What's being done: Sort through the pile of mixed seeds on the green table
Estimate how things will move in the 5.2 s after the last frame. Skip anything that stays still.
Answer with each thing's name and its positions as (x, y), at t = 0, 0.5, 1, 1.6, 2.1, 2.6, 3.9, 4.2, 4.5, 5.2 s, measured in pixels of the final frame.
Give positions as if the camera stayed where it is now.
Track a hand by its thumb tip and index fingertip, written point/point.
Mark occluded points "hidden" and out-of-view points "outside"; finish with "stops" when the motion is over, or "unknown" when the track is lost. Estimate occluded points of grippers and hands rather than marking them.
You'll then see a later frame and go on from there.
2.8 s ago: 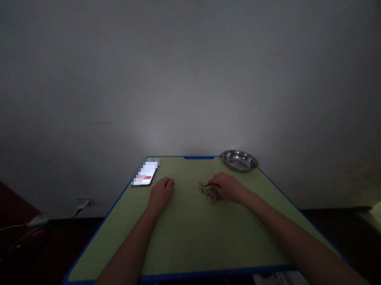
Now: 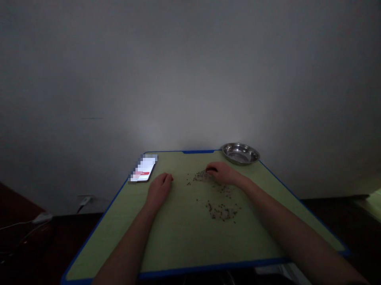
small clear plastic scraper: (208, 175) (242, 197) (207, 183) (242, 188) (243, 206) (238, 216) (221, 213) (208, 199) (212, 183) (211, 205)
pile of mixed seeds: (216, 191) (217, 194) (213, 190) (214, 192) (214, 191) (215, 192) (211, 189) (208, 185) stops
right hand: (208, 173)/(204, 174) (246, 193)/(243, 196) (210, 180)/(205, 181) (248, 188)/(241, 184) (253, 207)/(246, 200) (248, 219)/(241, 212) (224, 206)/(219, 209) (211, 193)/(207, 195) (216, 176)/(212, 176) (220, 205)/(214, 207)

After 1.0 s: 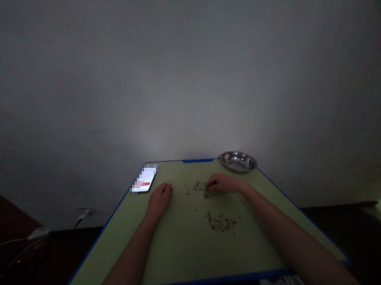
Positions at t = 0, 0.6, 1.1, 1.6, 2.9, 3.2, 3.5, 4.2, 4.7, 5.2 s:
small clear plastic scraper: (208, 192) (242, 197) (244, 215) (240, 227) (222, 224) (208, 209) (213, 192) (212, 215) (253, 220) (234, 214)
pile of mixed seeds: (213, 199) (215, 201) (215, 200) (215, 201) (212, 199) (208, 195) (207, 193) (209, 193) (211, 197) (212, 197)
right hand: (210, 190)/(206, 191) (248, 197)/(241, 193) (254, 216)/(246, 210) (249, 229)/(243, 222) (224, 216)/(220, 219) (212, 203)/(208, 205) (216, 185)/(212, 185) (220, 215)/(215, 217) (255, 212)/(253, 216) (235, 208)/(232, 210)

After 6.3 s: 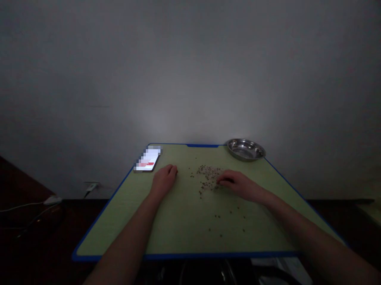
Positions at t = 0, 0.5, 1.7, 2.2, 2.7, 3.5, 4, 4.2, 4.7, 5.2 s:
small clear plastic scraper: (217, 187) (198, 190) (216, 184) (225, 182) (220, 190) (234, 198) (233, 206) (232, 209) (221, 209) (232, 202)
right hand: (221, 182)/(216, 184) (200, 186)/(197, 189) (216, 179)/(214, 180) (226, 176)/(223, 178) (222, 184)/(218, 186) (235, 190)/(233, 195) (236, 198)/(233, 203) (235, 201)/(232, 206) (225, 201)/(221, 205) (237, 197)/(233, 199)

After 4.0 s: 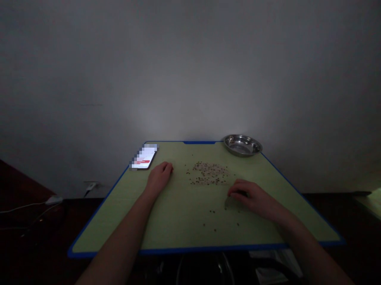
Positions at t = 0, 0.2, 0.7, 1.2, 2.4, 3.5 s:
small clear plastic scraper: (229, 202) (227, 205) (216, 204) (227, 198) (208, 215) (204, 234)
right hand: (232, 194)/(229, 199) (230, 197)/(227, 202) (220, 197)/(216, 201) (232, 193)/(228, 194) (212, 209)/(208, 209) (204, 227)/(203, 231)

